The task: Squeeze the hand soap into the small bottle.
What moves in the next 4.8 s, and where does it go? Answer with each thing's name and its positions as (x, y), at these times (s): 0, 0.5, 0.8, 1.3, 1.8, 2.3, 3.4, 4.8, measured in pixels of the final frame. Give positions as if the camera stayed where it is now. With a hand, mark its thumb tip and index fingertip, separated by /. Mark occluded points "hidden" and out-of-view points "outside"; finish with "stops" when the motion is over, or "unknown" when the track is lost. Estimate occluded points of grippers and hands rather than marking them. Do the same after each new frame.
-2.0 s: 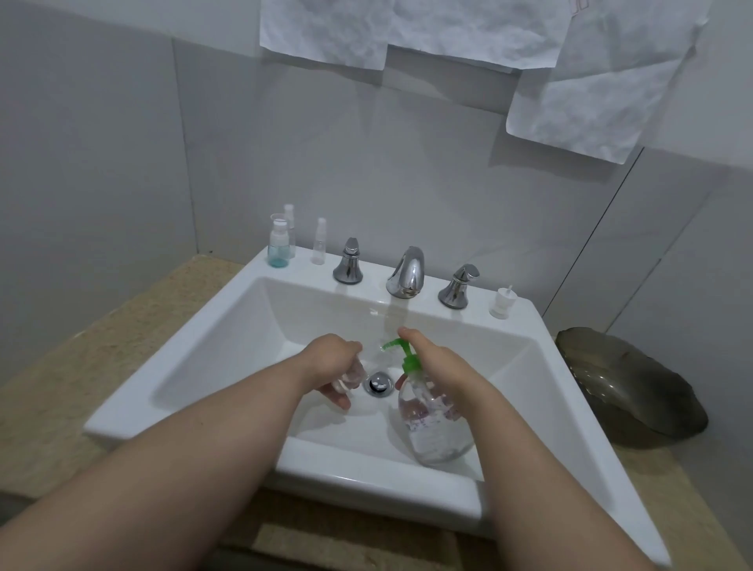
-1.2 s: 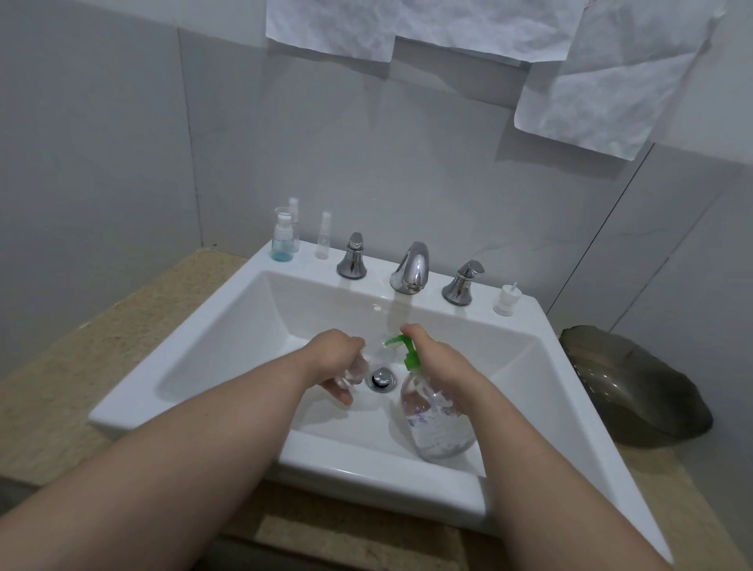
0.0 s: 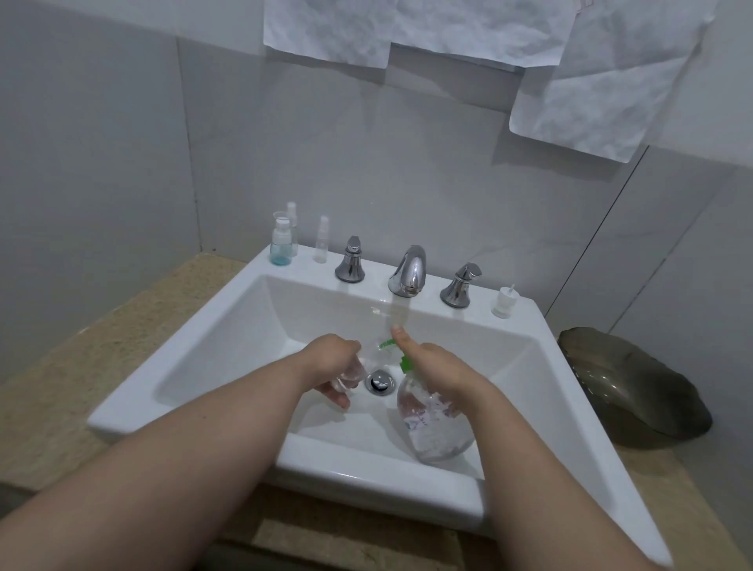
clear soap bottle with green pump: (429, 412) (411, 414) (402, 413) (404, 409) (413, 408) (417, 404) (418, 398) (390, 383)
small clear open bottle: (355, 370) (351, 362) (352, 359) (356, 361) (363, 362) (374, 357) (370, 351) (503, 363)
left hand: (356, 345)/(357, 374) (347, 340)/(355, 366) (345, 340)/(354, 369) (352, 341)/(355, 367) (361, 327)/(363, 366) (377, 323)/(378, 360) (366, 326)/(368, 359) (403, 331)/(404, 336)
right hand: (393, 325)/(404, 361) (384, 380)/(396, 321) (380, 370)/(386, 322) (384, 359)/(393, 340) (403, 366)/(400, 359) (439, 316)/(407, 362) (457, 299)/(434, 327) (479, 365)/(499, 349)

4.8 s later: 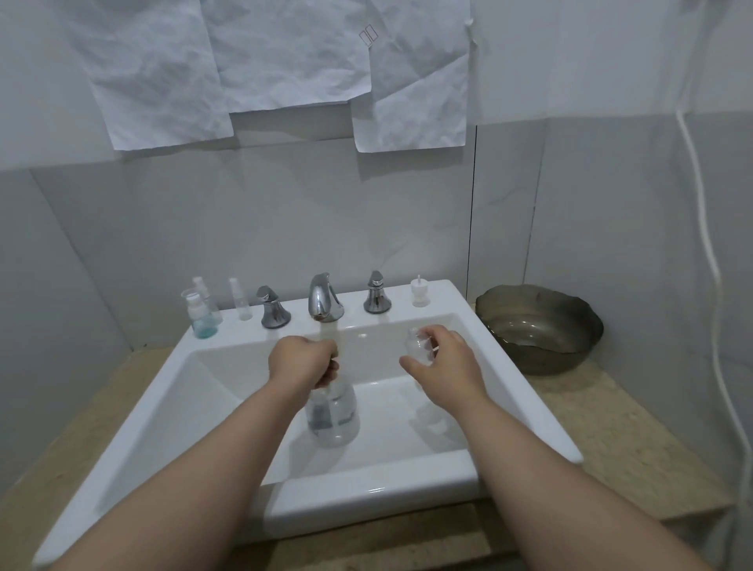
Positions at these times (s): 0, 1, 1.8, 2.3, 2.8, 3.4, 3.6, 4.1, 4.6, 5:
clear soap bottle with green pump: (332, 405) (281, 414) (285, 423) (274, 432) stops
small clear open bottle: (422, 347) (395, 367) (364, 374) (354, 401) (347, 398) (343, 398) (344, 402) stops
left hand: (328, 354)/(330, 358) (284, 386)/(290, 383) (286, 341)/(306, 388) (311, 350)/(307, 404) (308, 349)/(302, 402) (310, 350)/(306, 405) (312, 356)/(305, 407) (315, 363)/(309, 405) (318, 355)/(305, 406) (312, 357)/(305, 404)
right hand: (403, 357)/(416, 337) (379, 382)/(390, 355) (347, 389)/(361, 373) (336, 414)/(347, 401) (324, 408)/(338, 395) (352, 426)/(340, 395) (349, 427)/(341, 400) (349, 432)/(344, 406) stops

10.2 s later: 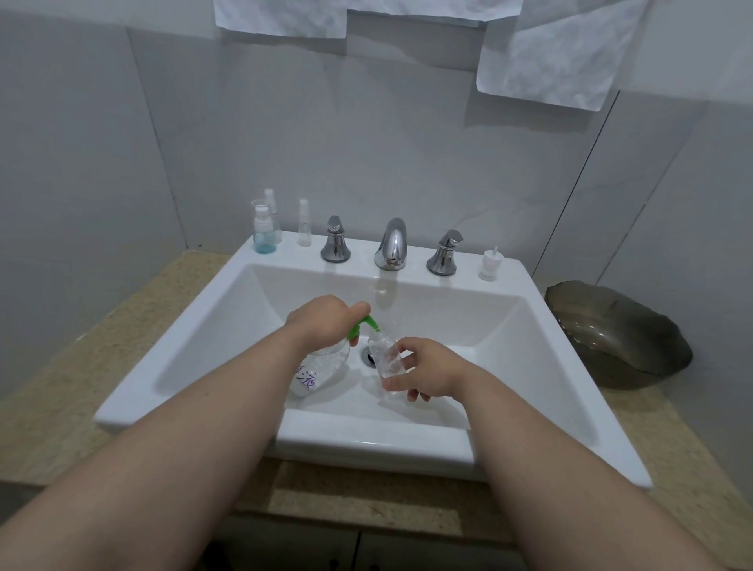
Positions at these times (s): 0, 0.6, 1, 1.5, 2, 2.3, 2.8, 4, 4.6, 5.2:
left hand: (362, 307)/(351, 342) (370, 299)/(349, 341) (366, 305)/(351, 343) (373, 299)/(349, 343) (372, 302)/(350, 343) (374, 301)/(351, 343) (372, 308)/(352, 344) (368, 313)/(353, 345) (382, 304)/(353, 345) (370, 313)/(353, 343)

